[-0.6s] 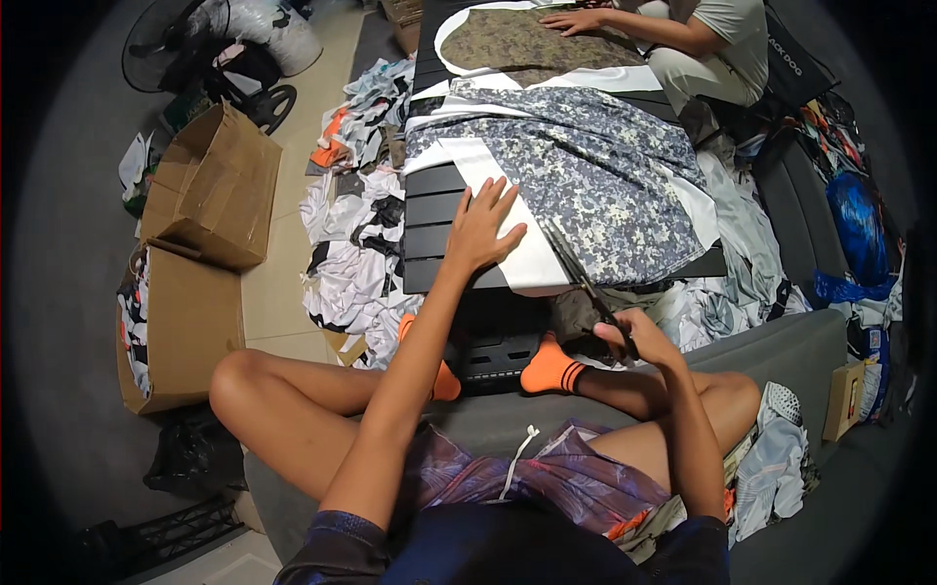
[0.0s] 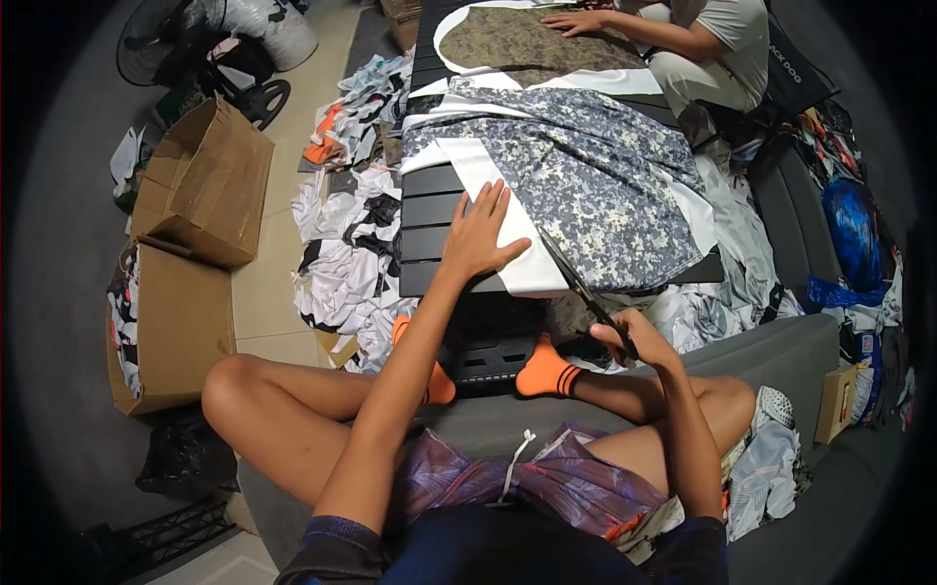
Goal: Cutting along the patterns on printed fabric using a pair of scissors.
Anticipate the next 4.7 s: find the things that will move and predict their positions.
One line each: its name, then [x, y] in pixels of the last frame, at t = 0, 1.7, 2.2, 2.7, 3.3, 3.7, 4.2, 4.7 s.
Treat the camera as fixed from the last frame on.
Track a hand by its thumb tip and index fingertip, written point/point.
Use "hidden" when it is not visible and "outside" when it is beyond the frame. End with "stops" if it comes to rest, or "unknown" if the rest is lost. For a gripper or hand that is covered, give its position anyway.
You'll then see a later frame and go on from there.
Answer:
right hand: [592, 329]/[615, 352] [571, 305]/[600, 330] stops

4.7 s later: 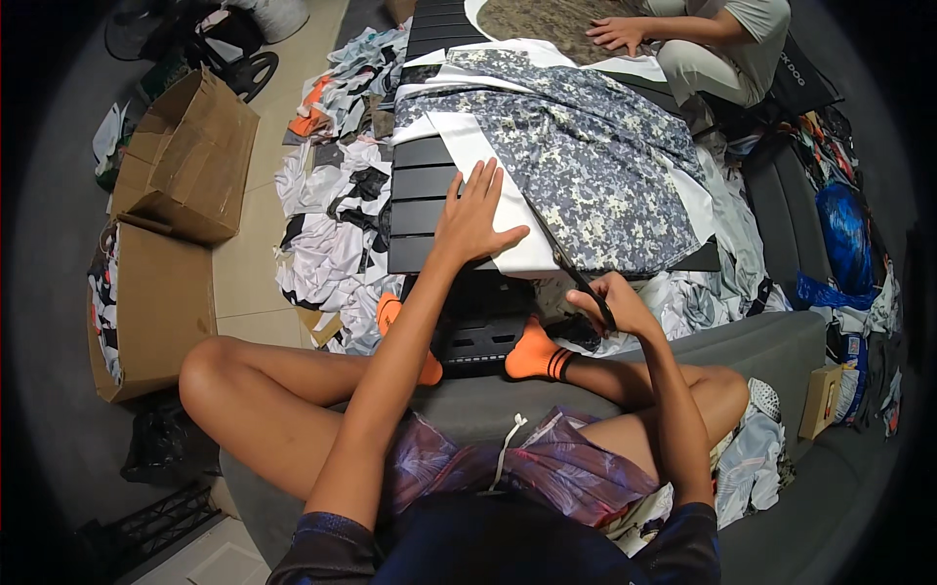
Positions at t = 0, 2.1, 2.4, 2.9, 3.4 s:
large black-handled scissors: [567, 263] [562, 258] [562, 260] [569, 260] [600, 274]
right hand: [568, 294]/[597, 320] [557, 285]/[589, 311] [557, 284]/[589, 312] [573, 290]/[603, 318] [613, 307]/[641, 332]

